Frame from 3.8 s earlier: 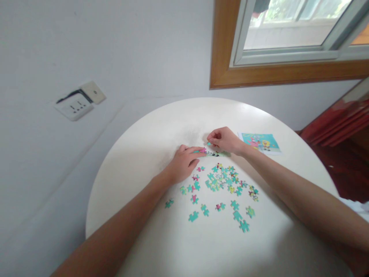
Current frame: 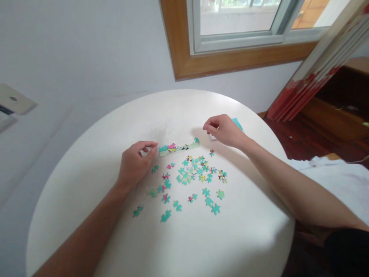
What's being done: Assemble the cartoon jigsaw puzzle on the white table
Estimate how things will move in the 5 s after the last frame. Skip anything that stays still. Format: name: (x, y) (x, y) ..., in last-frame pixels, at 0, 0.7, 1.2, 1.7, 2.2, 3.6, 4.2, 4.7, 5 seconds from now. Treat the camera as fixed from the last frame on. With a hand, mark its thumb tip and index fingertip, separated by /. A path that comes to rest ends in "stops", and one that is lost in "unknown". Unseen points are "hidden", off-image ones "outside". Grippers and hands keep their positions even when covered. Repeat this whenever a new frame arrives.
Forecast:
pink and blue puzzle piece: (213, 170) (212, 170) (188, 146) (176, 146) stops
left hand: (155, 148)/(157, 145) (156, 149)/(159, 147) (171, 159)/(177, 151) (172, 161)/(178, 153) (172, 160)/(178, 153) (166, 152)/(171, 145) (161, 152)/(158, 146) (159, 150)/(158, 147) (158, 150)/(158, 146)
right hand: (205, 127)/(205, 133) (217, 168)/(214, 171) (190, 145)/(190, 147) (179, 144)/(179, 146) (179, 144)/(179, 148) (198, 115)/(188, 120) (211, 130)/(204, 131) (208, 134)/(204, 136) (208, 136)/(203, 138)

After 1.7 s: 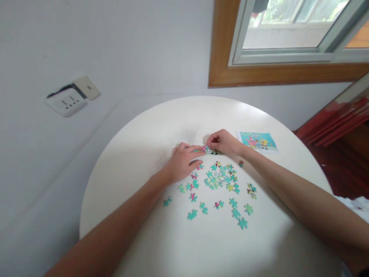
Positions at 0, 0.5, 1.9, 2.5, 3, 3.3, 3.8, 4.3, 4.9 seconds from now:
left hand: (202, 161)/(208, 155) (202, 161)/(208, 155) (199, 152)/(203, 146) (193, 151)/(189, 145) (191, 148)/(189, 145) (191, 148)/(189, 145) (190, 148)/(190, 146) (189, 148)/(191, 146) (193, 149)/(196, 147)
right hand: (210, 146)/(210, 149) (210, 147)/(208, 150) (240, 123)/(229, 126) (245, 139)/(237, 139) (241, 143)/(236, 144) (240, 145)/(235, 146) (243, 149)/(238, 152) (226, 158)/(223, 160) (221, 163)/(220, 163)

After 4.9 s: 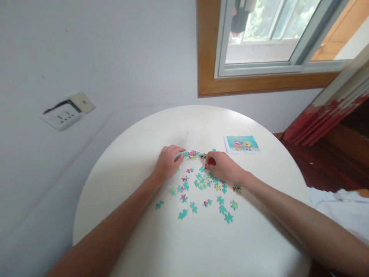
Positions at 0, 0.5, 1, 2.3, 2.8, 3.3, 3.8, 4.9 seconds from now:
yellow, white and black puzzle piece: (206, 166) (202, 152) stops
left hand: (184, 155)/(187, 152) (194, 164)/(200, 158) (194, 165)/(200, 158) (193, 162)/(198, 155) (179, 151)/(182, 150) (182, 154)/(183, 154) stops
right hand: (210, 165)/(208, 166) (202, 150)/(202, 152) (202, 151)/(202, 153) (215, 128)/(214, 131) (222, 136)/(220, 140) (224, 138)/(220, 138) (223, 139)/(220, 140) (220, 146)/(216, 147)

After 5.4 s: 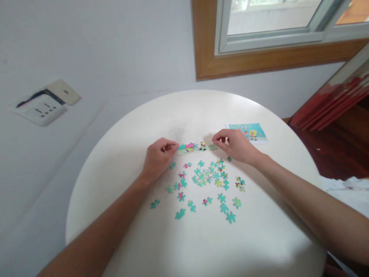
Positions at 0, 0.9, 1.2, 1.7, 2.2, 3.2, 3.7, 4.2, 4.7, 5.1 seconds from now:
left hand: (177, 146)/(178, 146) (178, 147)/(179, 147) (177, 146)/(178, 147) (177, 146)/(178, 147) (174, 144)/(178, 147) (172, 143)/(166, 156) (174, 146)/(161, 156) (176, 147)/(164, 156) (178, 148)/(176, 150) (178, 148)/(180, 148)
right hand: (217, 142)/(213, 145) (217, 145)/(213, 148) (217, 145)/(213, 148) (215, 147)/(211, 150) (214, 147)/(211, 150) (214, 145)/(212, 148) (214, 145)/(212, 148) (214, 145)/(213, 148) (225, 135)/(217, 135) (230, 133)/(220, 133)

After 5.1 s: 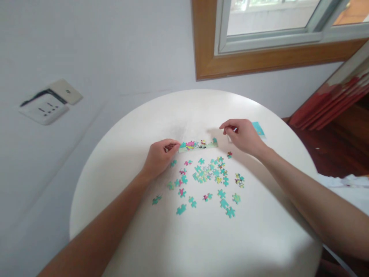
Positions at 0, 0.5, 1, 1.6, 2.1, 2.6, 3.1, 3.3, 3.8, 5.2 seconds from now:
teal, yellow and dark patterned puzzle piece: (221, 165) (221, 165) (221, 165) (221, 165) (221, 165) (220, 159) (197, 140) (198, 143) stops
left hand: (179, 146)/(181, 146) (180, 147)/(181, 147) (181, 147)/(182, 148) (181, 147)/(182, 148) (181, 146)/(182, 147) (185, 149)/(188, 147) (192, 158)/(198, 151) stops
right hand: (230, 131)/(220, 131) (228, 141)/(224, 144) (225, 159)/(221, 161) (225, 152)/(222, 154) (228, 164)/(224, 167) (226, 159)/(223, 162) (199, 138)/(197, 140) (199, 140)/(199, 143) (198, 141)/(197, 143) (214, 126)/(203, 130)

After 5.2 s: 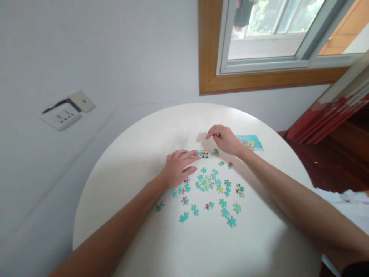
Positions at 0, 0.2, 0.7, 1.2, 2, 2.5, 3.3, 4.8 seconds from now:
yellow and teal cartoon puzzle piece: (240, 188) (240, 188) (240, 188) (240, 188) (240, 188) (240, 185) (233, 167) (210, 147)
left hand: (195, 167)/(201, 159) (193, 163)/(198, 153) (184, 153)/(185, 148) (185, 153)/(185, 150) (184, 153)/(186, 153) stops
right hand: (217, 138)/(206, 141) (229, 125)/(218, 126) (231, 140)/(223, 142) (229, 143)/(221, 144) (234, 153)/(231, 155) (246, 185)/(239, 186) (236, 169)/(235, 169) (210, 149)/(208, 150)

